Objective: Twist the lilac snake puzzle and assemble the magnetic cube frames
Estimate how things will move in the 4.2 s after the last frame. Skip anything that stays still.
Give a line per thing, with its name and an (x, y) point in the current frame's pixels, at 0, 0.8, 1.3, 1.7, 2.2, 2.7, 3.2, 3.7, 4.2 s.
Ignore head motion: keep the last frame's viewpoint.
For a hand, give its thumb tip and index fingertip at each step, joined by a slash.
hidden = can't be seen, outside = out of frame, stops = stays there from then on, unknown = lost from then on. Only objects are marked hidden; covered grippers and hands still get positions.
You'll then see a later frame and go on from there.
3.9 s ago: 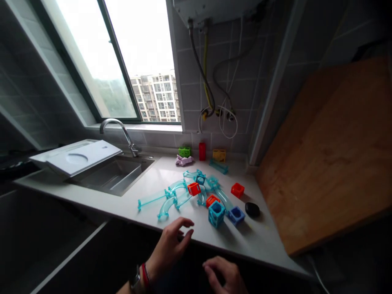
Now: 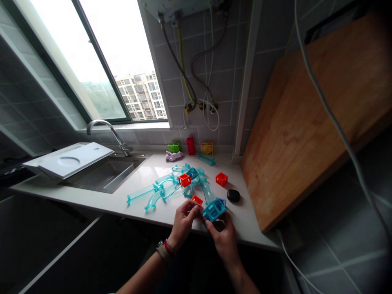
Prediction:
teal double cube frame: (214, 210) (207, 214) (205, 213) (205, 214) (210, 201) (211, 212) (201, 214) (204, 211) (206, 212)
teal single cube frame: (192, 174) (192, 174) (192, 174) (189, 166) (177, 178) (189, 176) (187, 183) (192, 183) (193, 185)
left hand: (200, 206)/(199, 210) (196, 195)/(196, 198) (197, 175)/(194, 166) (194, 166)/(190, 162) (174, 175)/(187, 175) (189, 179)/(204, 180) (182, 183)/(201, 188) (189, 184)/(207, 187) (191, 191)/(210, 192)
right hand: (209, 219)/(214, 211) (205, 222)/(208, 216) (203, 223)/(208, 218) (204, 222)/(208, 216) (210, 210)/(214, 206) (226, 204)/(214, 202) (214, 208)/(208, 199) (220, 207)/(211, 200) (224, 206)/(211, 207)

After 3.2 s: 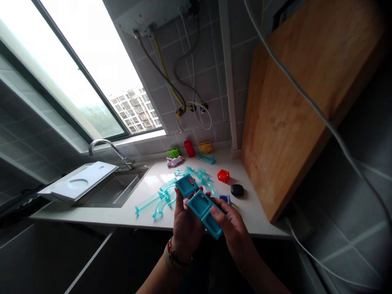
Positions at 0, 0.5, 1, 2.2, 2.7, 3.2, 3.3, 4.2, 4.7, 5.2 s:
teal double cube frame: (206, 214) (208, 211) (210, 212) (177, 214) (137, 191) (145, 179) (138, 170) (169, 148) (174, 150) (176, 149)
teal single cube frame: (186, 185) (191, 185) (191, 187) (165, 199) (155, 211) (161, 186) (152, 178) (170, 155) (176, 157) (177, 156)
left hand: (179, 187)/(198, 188) (186, 187)/(204, 187) (188, 193)/(208, 191) (168, 204)/(190, 201) (176, 208)/(180, 194) (169, 196)/(175, 176) (164, 186)/(165, 167) (158, 186)/(158, 190) stops
right hand: (212, 206)/(207, 198) (218, 204)/(211, 199) (221, 203)/(211, 205) (193, 235)/(198, 217) unknown

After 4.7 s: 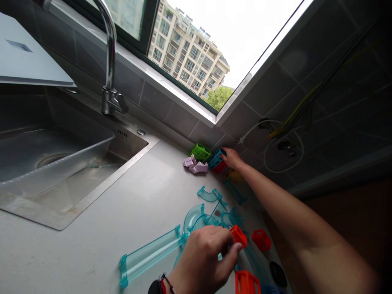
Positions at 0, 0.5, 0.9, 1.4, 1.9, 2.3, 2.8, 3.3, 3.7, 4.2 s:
teal double cube frame: (218, 157) (220, 157) (218, 159) (218, 156) (216, 160) (214, 163) (212, 162) (214, 164) (219, 159) (233, 162)
teal single cube frame: (211, 165) (212, 165) (211, 165) (212, 164) (211, 165) (211, 166) (210, 167) (210, 169) (215, 165) (226, 171)
left hand: (236, 247)/(233, 255) (233, 244)/(230, 252) (235, 243)/(231, 252) (232, 243)/(230, 252) (231, 242)/(227, 251) (228, 240)/(225, 250) (227, 240)/(225, 249) (228, 243)/(225, 251) (229, 237)/(226, 247) (241, 250)/(237, 257)
right hand: (218, 154)/(219, 149) (223, 160)/(221, 149) (220, 164)/(221, 149) (219, 164)/(224, 149) (206, 156)/(207, 151) (207, 155)/(208, 151) (209, 157)/(210, 150) (210, 157)/(210, 151) (215, 164)/(212, 148) (261, 240)/(257, 229)

